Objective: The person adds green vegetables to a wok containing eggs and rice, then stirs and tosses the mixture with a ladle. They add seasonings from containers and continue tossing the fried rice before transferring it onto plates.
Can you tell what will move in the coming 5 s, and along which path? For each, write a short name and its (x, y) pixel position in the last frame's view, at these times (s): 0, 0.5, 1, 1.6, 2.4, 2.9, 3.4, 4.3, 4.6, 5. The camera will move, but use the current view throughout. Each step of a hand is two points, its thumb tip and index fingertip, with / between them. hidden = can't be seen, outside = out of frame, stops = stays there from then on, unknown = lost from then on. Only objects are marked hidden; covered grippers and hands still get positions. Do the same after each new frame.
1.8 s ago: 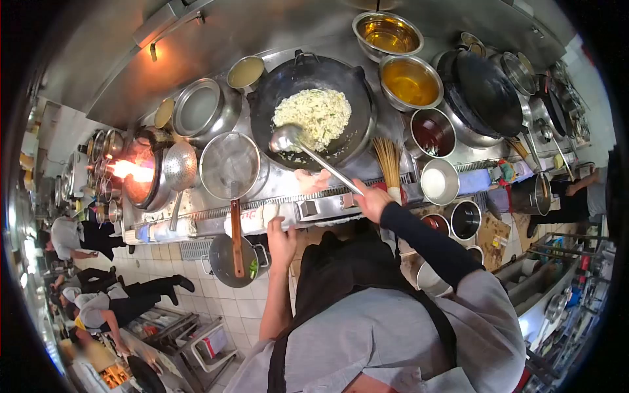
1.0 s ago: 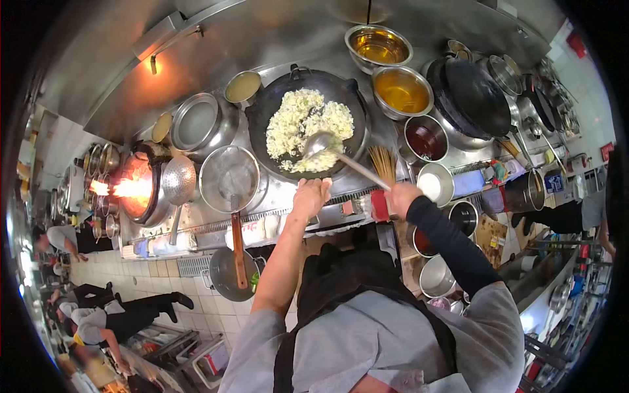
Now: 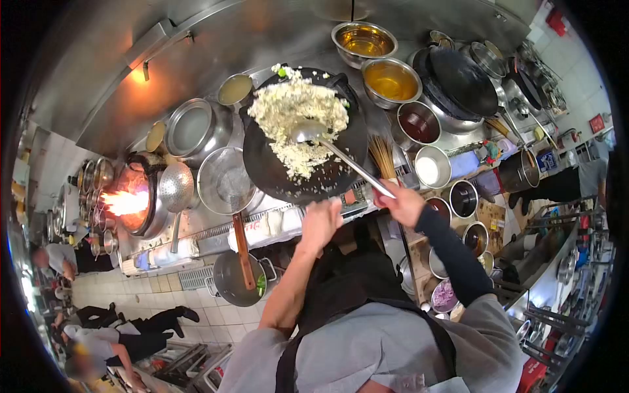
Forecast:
black wok with fried rice: (304, 136) (300, 118) (303, 119) (308, 137) (310, 117) stops
long steel ladle: (344, 158) (317, 142) (315, 153) (338, 143) (304, 155) hidden hidden (290, 146) (288, 147) (337, 161)
pink cloth: (329, 205) (323, 173) (324, 175) (340, 210) (324, 177) stops
dark sauce squeeze bottle: hidden hidden hidden hidden hidden hidden hidden (389, 160) (352, 164) (455, 219)
left hand: (339, 205)/(330, 210) (333, 171)/(324, 178) (335, 172)/(326, 181) (350, 205)/(340, 211) (304, 188)/(320, 195) unknown
right hand: (385, 198)/(382, 179) (347, 179)/(346, 161) (353, 173)/(348, 155) (384, 177)/(381, 168) (379, 233)/(382, 210) unknown

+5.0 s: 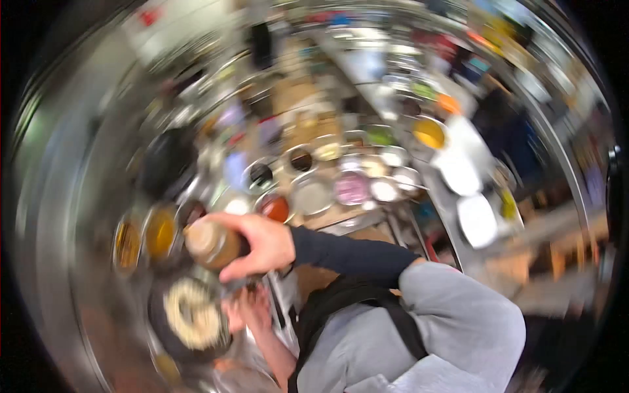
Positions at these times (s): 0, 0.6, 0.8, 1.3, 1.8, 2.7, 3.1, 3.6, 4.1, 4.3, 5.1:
long steel ladle: (224, 300) hidden hidden hidden hidden (225, 298) (225, 298) (207, 289) (199, 306) (215, 309) (217, 284)
dark sauce squeeze bottle: (216, 245) (580, 146) (577, 152) (580, 157) (580, 157) hidden hidden hidden hidden hidden hidden
left hand: (245, 289)/(252, 287) (343, 214)/(344, 216) (380, 200)/(378, 202) (449, 185)/(454, 178) (450, 190)/(450, 188) (323, 284)/(320, 284) (282, 296)/(280, 297) (217, 316)/(218, 320) (221, 304)/(230, 310) (222, 306)/(232, 312) (225, 311)/(230, 317)

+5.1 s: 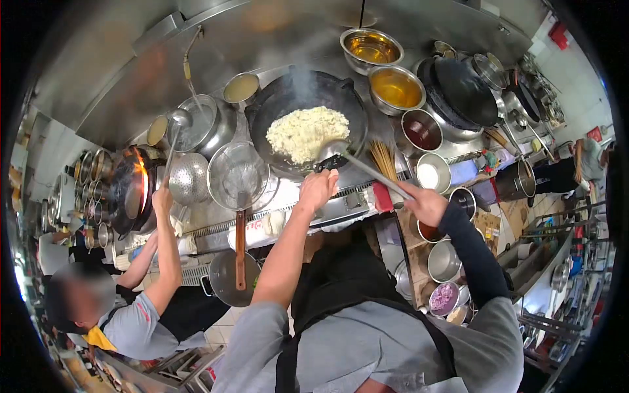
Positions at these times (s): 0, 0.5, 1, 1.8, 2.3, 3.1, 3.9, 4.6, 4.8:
black wok with fried rice: (306, 122) (308, 121) (307, 121) (309, 119) (310, 120) (312, 139) (308, 119) (308, 121) (318, 146)
long steel ladle: (366, 169) (348, 151) (343, 158) (309, 142) (352, 135) (345, 144) (353, 147) (320, 155) (345, 173)
pink cloth: (328, 178) (328, 175) (327, 176) (326, 175) (330, 175) (337, 212) (329, 174) (330, 176) (340, 186)
left hand: (337, 177)/(327, 180) (336, 172)/(328, 179) (337, 172)/(328, 180) (333, 175)/(329, 174) (336, 170)/(330, 178) (347, 211)/(335, 216) (337, 171)/(327, 178) (338, 173)/(329, 180) (347, 180)/(335, 187)
right hand: (408, 204)/(401, 182) (376, 174)/(371, 157) (381, 185)/(368, 183) (338, 172)/(335, 159) (382, 163)/(378, 147) (379, 186)/(379, 169) (382, 168)/(379, 157) (352, 180)/(348, 163) (405, 213)/(391, 200)

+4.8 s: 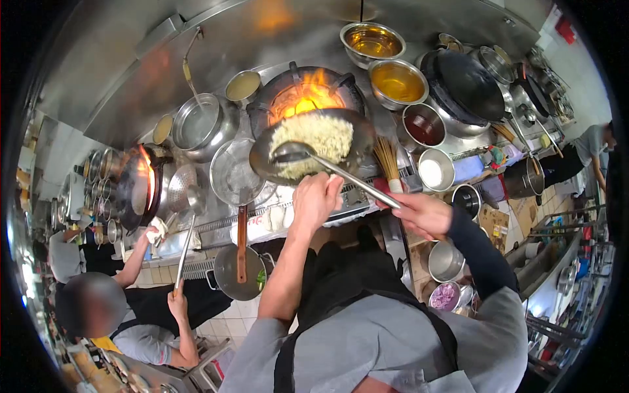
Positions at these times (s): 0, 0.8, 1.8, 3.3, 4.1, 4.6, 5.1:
black wok with fried rice: (312, 145) (305, 118) (311, 114) (296, 116) (303, 120) (315, 136) (307, 116)
long steel ladle: (340, 172) (360, 123) (380, 130) (348, 136) (328, 161) (342, 143) (346, 129)
pink cloth: (333, 186) (325, 173) (320, 175) (321, 172) (325, 175) (340, 209) (325, 174)
left hand: (338, 180)/(327, 187) (332, 172)/(324, 179) (298, 195)/(292, 186) (326, 171)/(322, 176) (331, 173)/(324, 179) (346, 208)/(340, 215) (329, 170)/(322, 177)
right hand: (396, 215)/(383, 201) (402, 141)/(403, 135) (416, 153)/(411, 138) (367, 170)/(370, 161) (363, 192)/(358, 179) (373, 179)/(372, 165) (367, 161)/(368, 145)

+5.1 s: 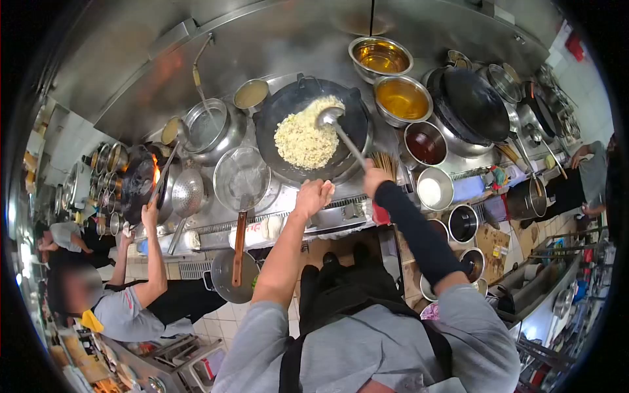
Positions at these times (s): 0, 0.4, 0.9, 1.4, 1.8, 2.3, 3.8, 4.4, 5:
black wok with fried rice: (312, 130) (311, 130) (311, 158) (308, 136) (307, 129) (308, 129) (316, 126) (315, 128) (309, 140)
long steel ladle: (349, 144) (349, 151) (341, 184) (349, 178) (334, 143) (324, 148) (312, 167) (337, 154) (330, 176)
left hand: (329, 184)/(323, 190) (330, 185)/(326, 192) (327, 192)/(319, 199) (330, 198)/(323, 204) (325, 185)/(319, 190) (325, 186)/(320, 190) (325, 187)/(321, 183) (329, 185)/(322, 190) (330, 191)/(323, 197)
right hand: (368, 177)/(370, 162) (370, 176)/(368, 164) (398, 219)/(389, 219) (379, 227)/(379, 206) (350, 180)/(352, 161) (340, 181)/(341, 161) (341, 201)/(336, 183) (357, 190)/(357, 170) (360, 214)/(357, 194)

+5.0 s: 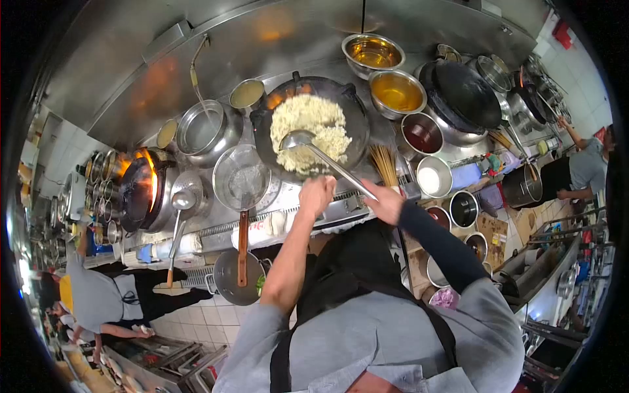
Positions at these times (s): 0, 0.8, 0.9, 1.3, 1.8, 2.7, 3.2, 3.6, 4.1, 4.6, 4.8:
black wok with fried rice: (311, 133) (312, 145) (311, 141) (307, 132) (310, 122) (309, 134) (310, 139) (306, 127) (309, 123) (310, 126) (308, 152)
long steel ladle: (334, 166) (361, 177) (359, 168) (367, 165) (319, 157) (351, 166) (352, 167) (360, 165) (323, 159) (324, 167) (342, 175)
right hand: (367, 201)/(362, 183) (413, 207)/(403, 205) (398, 194)/(389, 191) (415, 197)/(404, 179) (353, 186)/(348, 165) (385, 191)/(386, 196) (392, 193)/(386, 189) (406, 199)/(400, 177) (356, 192)/(354, 169) (352, 196)/(346, 178) (404, 210)/(387, 201)

